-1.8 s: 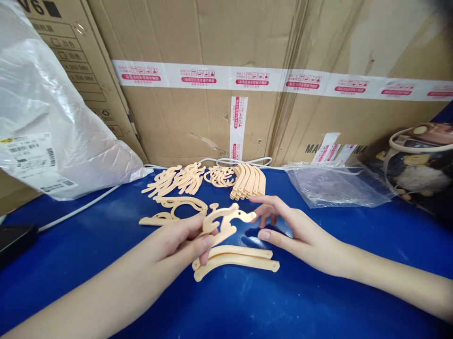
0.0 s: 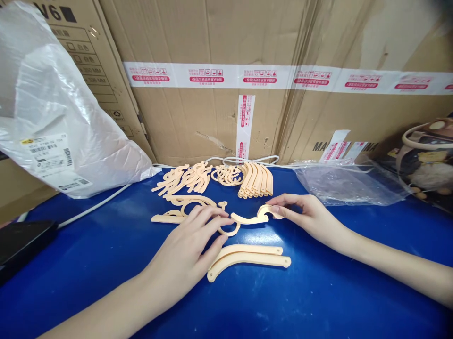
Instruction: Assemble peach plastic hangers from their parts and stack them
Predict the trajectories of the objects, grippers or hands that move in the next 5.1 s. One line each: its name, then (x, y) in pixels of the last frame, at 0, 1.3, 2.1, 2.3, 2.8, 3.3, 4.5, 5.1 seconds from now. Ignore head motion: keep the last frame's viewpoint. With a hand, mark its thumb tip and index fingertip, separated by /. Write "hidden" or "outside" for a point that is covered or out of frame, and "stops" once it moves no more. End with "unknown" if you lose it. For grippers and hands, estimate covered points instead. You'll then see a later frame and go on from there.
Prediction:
peach plastic hanger hook: (226, 227) (238, 227) (255, 188) (253, 192) (255, 192) (255, 193) (261, 201) (258, 200)
curved peach hanger arm: (248, 259) (248, 259) (248, 259) (248, 259) (268, 259) (205, 238) (221, 224) (230, 232)
notched peach hanger end piece: (258, 216) (258, 214) (248, 217) stops
left hand: (225, 235)/(235, 226) (222, 238)/(233, 241) (238, 216)/(229, 227) (239, 268)/(224, 267) (243, 252)/(230, 252) (220, 201)/(224, 223) (227, 231)/(229, 227) (233, 242)/(244, 231)
right hand: (271, 208)/(265, 209) (276, 206)/(269, 201) (253, 197)/(256, 207) (252, 202)/(257, 211) (251, 203)/(255, 210) (252, 204)/(254, 213) (258, 209)/(259, 187) (257, 211)/(257, 187)

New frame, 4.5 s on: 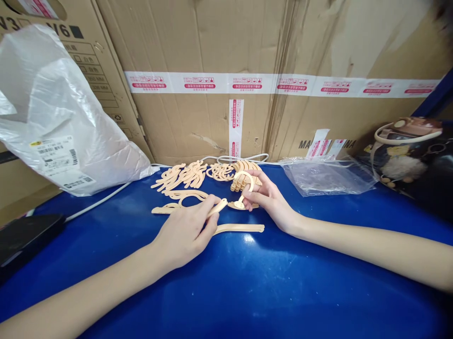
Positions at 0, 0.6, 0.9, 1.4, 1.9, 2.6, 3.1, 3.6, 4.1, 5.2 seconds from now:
peach plastic hanger hook: (245, 186) (243, 185) (242, 188) (241, 186) (242, 184) (243, 182) (242, 184) (244, 183) (245, 184) (196, 171)
curved peach hanger arm: (214, 211) (221, 216) (225, 216) (225, 211) (227, 211) (228, 211) (228, 212) (229, 211) (228, 209) (188, 226)
curved peach hanger arm: (235, 228) (235, 228) (235, 228) (235, 228) (235, 228) (235, 228) (235, 228) (235, 228) (235, 228) (234, 212)
left hand: (219, 213)/(221, 212) (223, 221)/(232, 212) (222, 221)/(233, 210) (222, 217)/(232, 204) (222, 218)/(233, 202) (220, 219)/(232, 203) (220, 217)/(232, 201) (215, 216)/(231, 202) (217, 216)/(230, 201) (213, 190)/(221, 202)
right hand: (244, 194)/(246, 176) (243, 195)/(244, 177) (241, 197)/(240, 180) (239, 195)/(240, 179) (241, 193)/(242, 175) (242, 191)/(240, 170) (242, 193)/(240, 170) (242, 192)/(242, 175) (240, 196)/(244, 178) (243, 207)/(236, 213)

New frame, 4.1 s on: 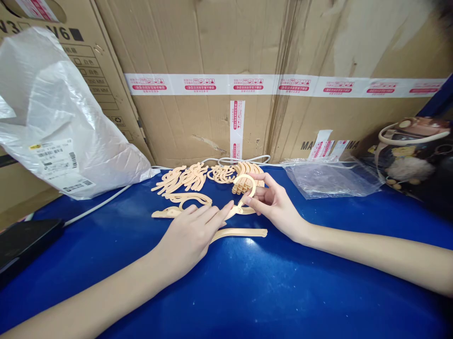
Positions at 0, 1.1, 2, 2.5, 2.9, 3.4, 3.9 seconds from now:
peach plastic hanger hook: (247, 187) (196, 174) (216, 194) (213, 192) (216, 194) (219, 194) (220, 197)
curved peach hanger arm: (230, 214) (188, 232) (190, 249) (187, 253) (189, 251) (193, 249) (200, 246)
curved peach hanger arm: (236, 233) (236, 217) (237, 216) (236, 221) (236, 225) stops
left hand: (218, 221)/(232, 205) (214, 194)/(223, 206) (226, 205)/(230, 223) (229, 212)/(232, 215) (227, 213)/(233, 217) (228, 214)/(234, 219) (229, 217)/(227, 234)
right hand: (242, 200)/(246, 182) (245, 212)/(238, 218) (236, 222)/(239, 218) (237, 229)/(242, 224) (238, 231)/(244, 229) stops

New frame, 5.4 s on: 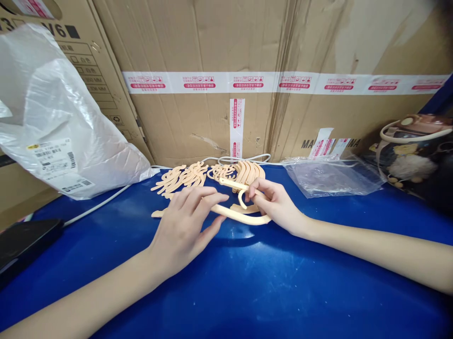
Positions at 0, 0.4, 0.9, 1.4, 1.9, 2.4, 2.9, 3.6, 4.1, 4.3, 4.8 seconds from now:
peach plastic hanger hook: (242, 198) (252, 183) (248, 192) (249, 202) (248, 195) (246, 189) (250, 185) (251, 191) (249, 192) (249, 192) (249, 196)
curved peach hanger arm: (239, 218) (246, 193) (248, 206) (248, 216) (234, 217) (232, 213) (239, 210) (238, 216) (238, 217) (238, 216) (237, 223)
curved peach hanger arm: (234, 185) (248, 167) (238, 183) (242, 196) (243, 191) (248, 181) (255, 176) (254, 180) stops
notched peach hanger end piece: (248, 209) (252, 209) (241, 226) (253, 240) (249, 239) (234, 226) (217, 204) (218, 217) (219, 220) stops
notched peach hanger end piece: (248, 211) (253, 211) (242, 241) (251, 254) (257, 251) (231, 229) stops
left hand: (219, 213)/(226, 201) (248, 261)/(252, 211) (241, 266)/(231, 259) (244, 268)/(260, 255) (241, 256)/(249, 250) (223, 223)/(234, 222) (219, 208)/(218, 217) (225, 219)/(215, 226) (225, 221)/(211, 224) (226, 221)/(211, 225) (222, 205)/(209, 226)
right hand: (253, 199)/(251, 199) (260, 183)/(262, 185) (251, 188)/(253, 188) (256, 200)/(259, 198) (241, 220)/(249, 222) (244, 215)/(242, 214) (243, 215)/(241, 205) (241, 220)/(236, 211) (242, 221)/(237, 213) (243, 221)/(238, 212) (242, 227)/(238, 216)

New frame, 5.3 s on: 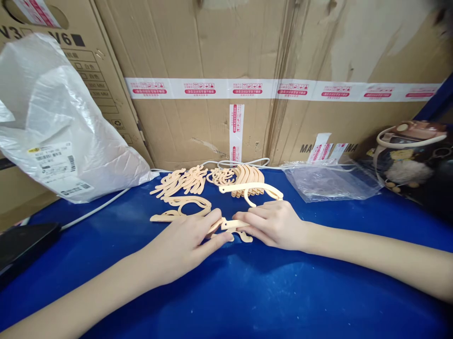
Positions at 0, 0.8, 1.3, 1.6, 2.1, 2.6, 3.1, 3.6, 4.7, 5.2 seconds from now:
peach plastic hanger hook: (248, 197) (245, 200) (244, 201) (238, 197) (233, 194) (238, 189) (239, 189) (237, 192) (220, 211) (219, 221)
curved peach hanger arm: (237, 224) (236, 224) (236, 228) (240, 225) (248, 240) (236, 240) (241, 247) (239, 229) (209, 221) (210, 220)
curved peach hanger arm: (252, 186) (248, 191) (246, 190) (238, 189) (229, 185) (236, 175) (239, 174) (234, 179) (236, 218) (224, 231)
notched peach hanger end piece: (216, 225) (217, 228) (219, 232) (221, 235) (224, 240) (215, 227) (228, 237) hidden (204, 229) (203, 235)
notched peach hanger end piece: (238, 234) (238, 234) (238, 234) (238, 234) (238, 234) (238, 234) (238, 234) (238, 234) hidden (288, 246)
left hand: (230, 230)/(211, 240) (224, 229)/(212, 228) (227, 233)/(213, 238) (224, 234)/(214, 239) (223, 252)/(221, 251) (221, 223)/(220, 209) (218, 241)/(243, 246) (217, 232)/(234, 227) (200, 207)/(217, 210) (211, 217)/(221, 217)
right hand: (240, 228)/(236, 218) (241, 228)/(232, 221) (239, 232)/(233, 225) (246, 229)/(239, 215) (247, 197)/(238, 197) (247, 196)/(243, 196) (250, 193)/(247, 196) (254, 199)/(242, 200) (241, 247)/(244, 228) (268, 223)/(263, 232)

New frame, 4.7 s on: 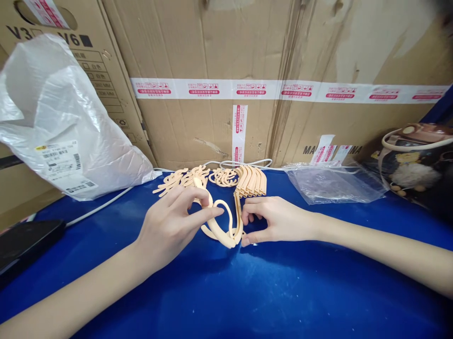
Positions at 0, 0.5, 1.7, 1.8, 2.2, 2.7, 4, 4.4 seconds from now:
peach plastic hanger hook: (223, 211) (222, 221) (232, 225) (232, 225) (232, 221) hidden hidden hidden
curved peach hanger arm: (212, 221) (212, 220) (231, 211) (231, 211) (233, 208) (232, 204) (237, 207) (236, 204)
curved peach hanger arm: (239, 218) (226, 231) (240, 237) (240, 237) (239, 237) (239, 228) (244, 235) (238, 221)
notched peach hanger end piece: (207, 229) (205, 235) (238, 215) (237, 214) (236, 213) hidden (238, 214) (236, 211)
notched peach hanger end piece: hidden (291, 248) (295, 250) (295, 251) (267, 213) (262, 197) (263, 219) (257, 197)
left hand: (203, 207)/(220, 210) (214, 217)/(224, 218) (225, 233)/(233, 224) (228, 236)/(233, 224) (241, 244)/(239, 239) (235, 235)/(238, 231) (237, 241)/(239, 243) (233, 227)/(234, 232)
right hand: (243, 248)/(247, 228) (270, 224)/(266, 233) (258, 244)/(274, 225) (263, 249)/(282, 232) (270, 220)/(276, 221) (261, 206)/(255, 205) (261, 220)/(236, 229) (256, 207)/(259, 217)

